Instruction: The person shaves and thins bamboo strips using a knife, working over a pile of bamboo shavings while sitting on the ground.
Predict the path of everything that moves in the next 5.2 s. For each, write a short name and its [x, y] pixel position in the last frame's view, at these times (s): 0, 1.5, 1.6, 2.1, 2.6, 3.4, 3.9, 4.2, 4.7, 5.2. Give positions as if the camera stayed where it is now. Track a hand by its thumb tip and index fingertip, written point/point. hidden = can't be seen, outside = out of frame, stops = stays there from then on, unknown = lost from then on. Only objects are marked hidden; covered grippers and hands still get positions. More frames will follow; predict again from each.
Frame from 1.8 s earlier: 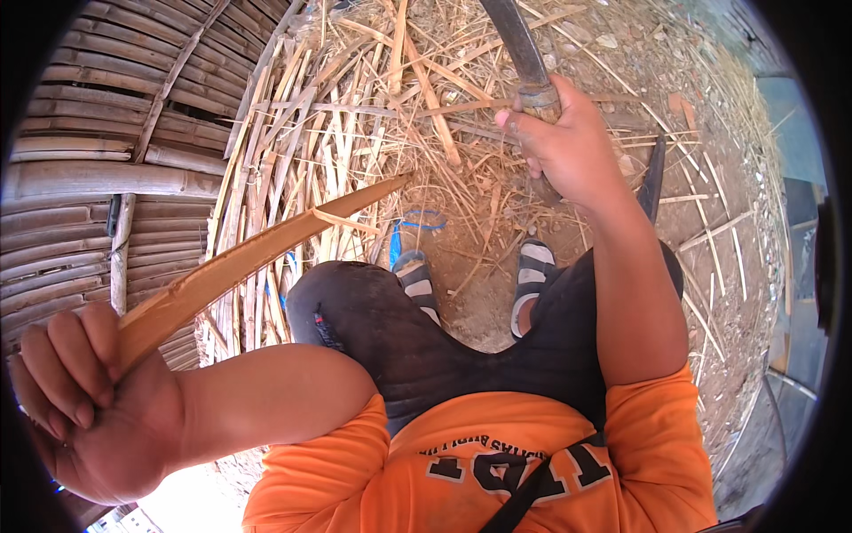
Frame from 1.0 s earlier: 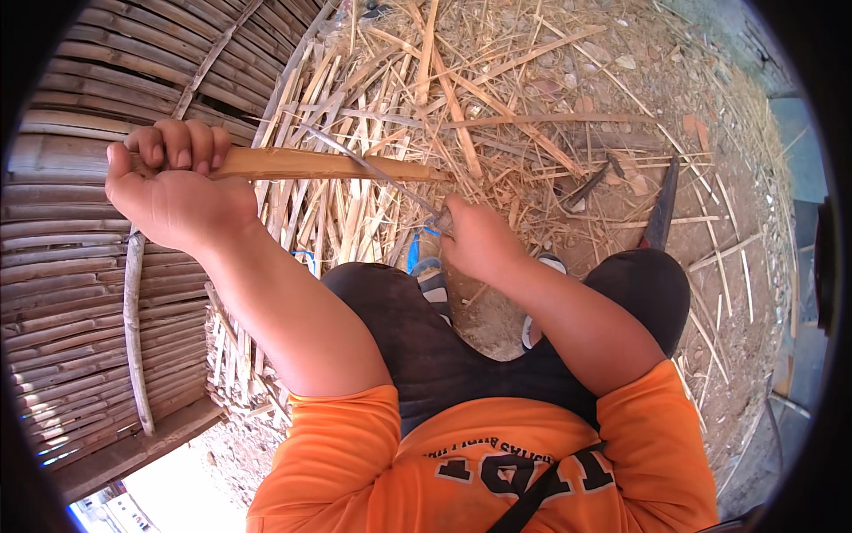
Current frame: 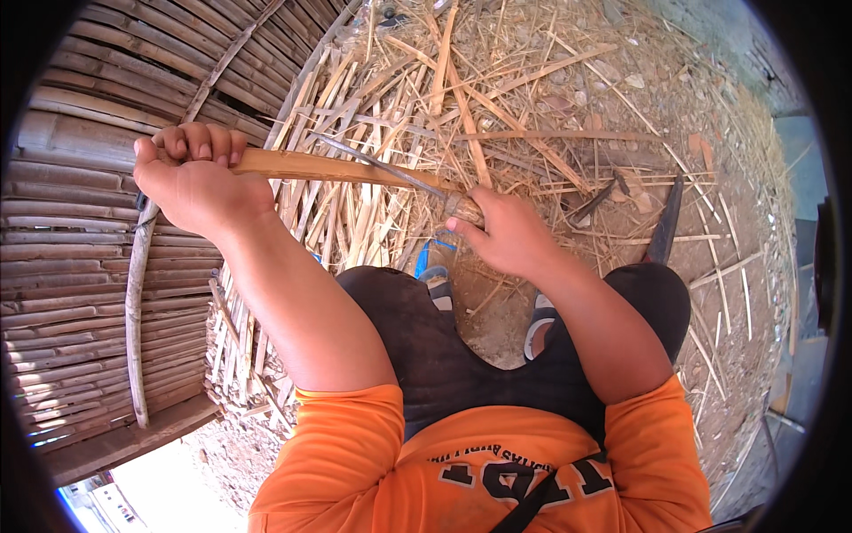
machete knife with wooden handle: [406, 177] [401, 182] [404, 183] [412, 179] [394, 170] [397, 173] [427, 179] [385, 161] [443, 185] [451, 194]
right hand: [453, 224]/[476, 210] [446, 233]/[469, 218] [443, 229]/[469, 218] [453, 231]/[482, 222] [443, 233]/[470, 214] [442, 227]/[463, 209] [455, 223]/[472, 217] [435, 221]/[456, 200] [469, 223]/[485, 213] [476, 232]/[491, 222]

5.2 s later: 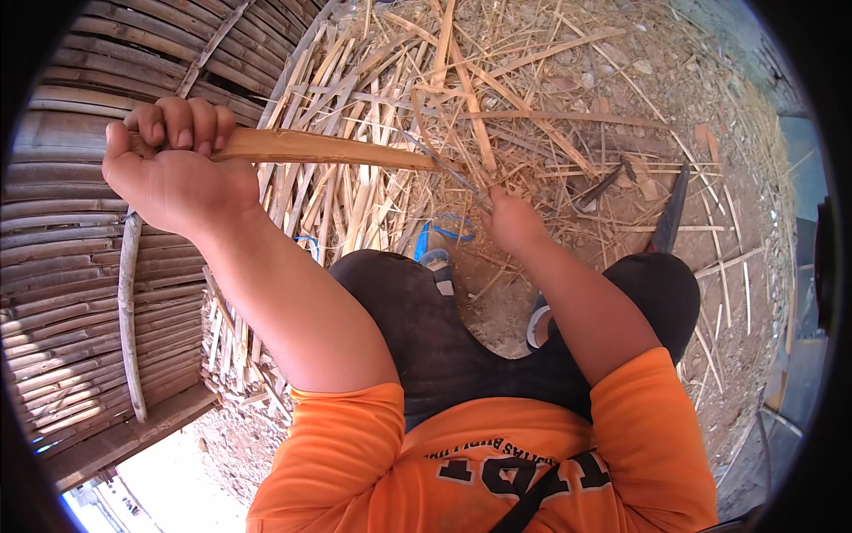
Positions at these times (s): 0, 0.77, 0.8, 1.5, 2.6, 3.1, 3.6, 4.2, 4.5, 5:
machete knife with wooden handle: [455, 175] [450, 172] [457, 172] [452, 177] [485, 183] [440, 105] [476, 172] [460, 166] [410, 139] [410, 126]
left hand: [121, 130]/[156, 134] [120, 138]/[152, 142] [120, 139]/[151, 141] [125, 136]/[154, 140] [124, 126]/[156, 136] [119, 129]/[146, 149] [117, 133]/[144, 159] [115, 133]/[148, 153] stops
right hand: [482, 215]/[497, 205] [477, 217]/[495, 207] [478, 216]/[495, 206] [475, 216]/[495, 211] [499, 214]/[518, 215] [463, 167]/[483, 166] [480, 199]/[495, 210] [474, 209]/[492, 208] [445, 199]/[463, 181] [446, 194]/[459, 181]

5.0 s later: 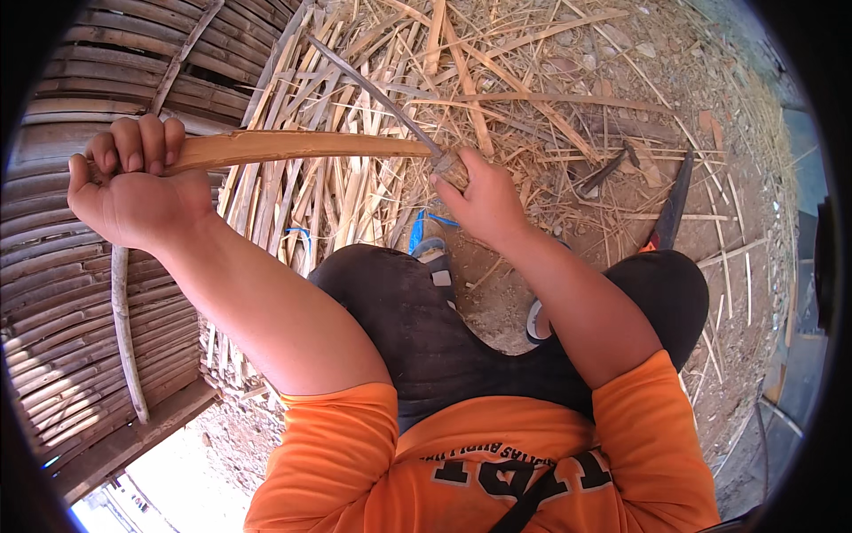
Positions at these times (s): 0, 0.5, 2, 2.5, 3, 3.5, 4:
machete knife with wooden handle: [399, 113] [460, 160] [431, 150] [421, 114] [466, 169] [479, 177] [431, 171]
left hand: [86, 156]/[113, 167] [82, 148]/[111, 160] [84, 154]/[114, 172] [60, 149]/[88, 174] [61, 146]/[90, 164] [67, 171]/[91, 180] [68, 172]/[89, 177]
right hand: [440, 186]/[454, 171] [483, 213]/[496, 200] [468, 211]/[477, 188] [456, 188]/[466, 164] [487, 221]/[498, 208] [488, 224]/[498, 213] [457, 224]/[468, 205]

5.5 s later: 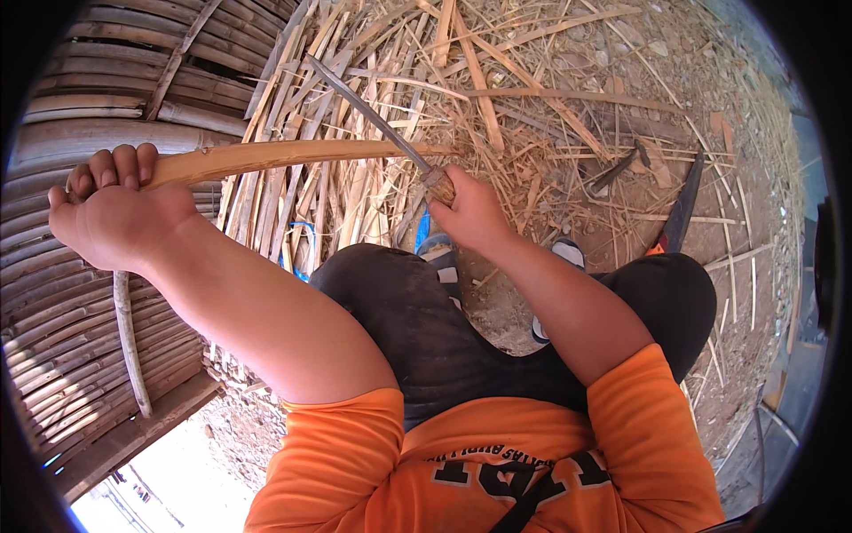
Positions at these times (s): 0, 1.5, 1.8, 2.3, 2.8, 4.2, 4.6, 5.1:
long flat bamboo strip: [256, 156] outside [508, 502] [462, 368] [506, 199] [436, 89] [380, 140] [389, 190]
machete knife with wooden handle: [390, 132] [722, 140] [732, 149] [721, 148] [707, 141] [738, 75] [558, 105] [521, 207]
right hand: [433, 203]/[441, 180] [688, 156]/[670, 163] [694, 152]/[678, 158] [671, 145]/[666, 151] [656, 132]/[655, 137] [699, 177]/[701, 161] [654, 215]/[688, 196] [665, 239]/[693, 233]

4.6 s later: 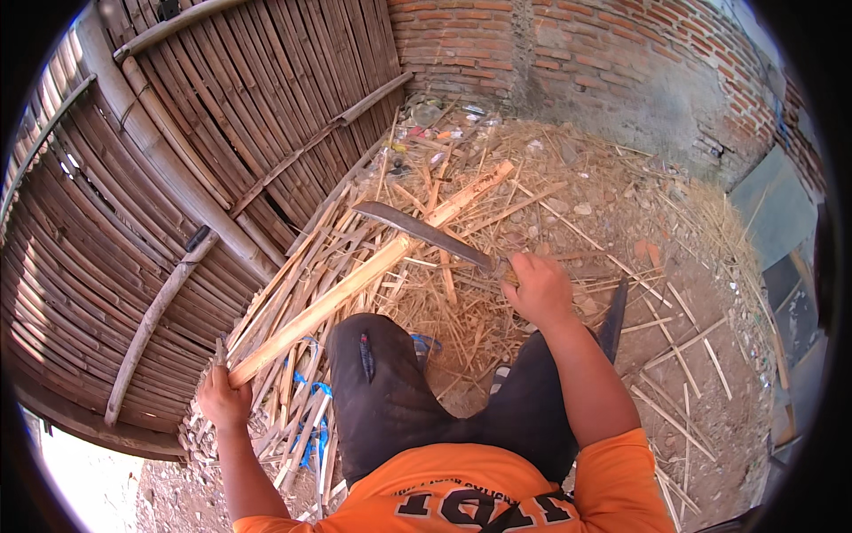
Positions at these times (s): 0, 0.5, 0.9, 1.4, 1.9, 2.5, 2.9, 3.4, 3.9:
long flat bamboo strip: [375, 266] [376, 289] [369, 276] [369, 290] [375, 287] [366, 273] [372, 295] [383, 292] [381, 281]
machete knife with wooden handle: [442, 240] [422, 273] [421, 252] [436, 254] [444, 254] [472, 223] [428, 268] [424, 275] [435, 251]
left hand: [229, 378]/[226, 379] [232, 389]/[231, 390] [241, 380]/[237, 381] [230, 372]/[222, 388] [241, 373]/[232, 386] [240, 363]/[234, 377] [243, 369]/[235, 382] [255, 359]/[248, 373] [254, 369]/[250, 373]
right hand: [506, 284]/[516, 265] [500, 284]/[503, 269] [485, 267]/[489, 253] [497, 268]/[494, 260] [505, 263]/[501, 258] [524, 259]/[519, 253] [492, 279]/[482, 267] [488, 275]/[483, 270] [500, 270]/[496, 260]

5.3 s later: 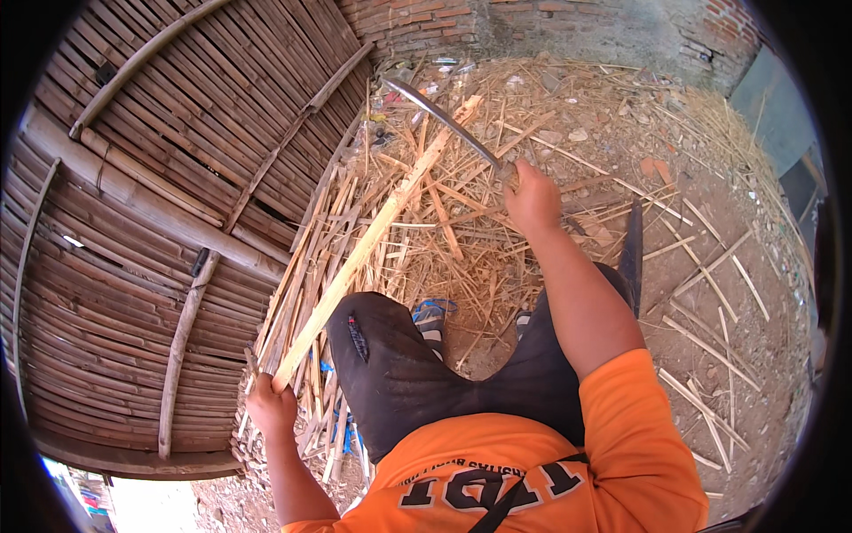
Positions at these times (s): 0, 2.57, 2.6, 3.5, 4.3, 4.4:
machete knife with wooden handle: [462, 133] [441, 162] [429, 175] [431, 168] [440, 132] [406, 162]
left hand: [277, 381]/[275, 389] [292, 390]/[289, 390] [294, 388]/[291, 389] [290, 382]/[286, 385] [298, 375]/[277, 386] [287, 372]/[268, 384]
right hand: [503, 188]/[513, 171] [503, 201]/[507, 188] [498, 206]/[500, 194] [507, 195]/[506, 180] [491, 187]/[498, 174] [475, 199]/[478, 181]

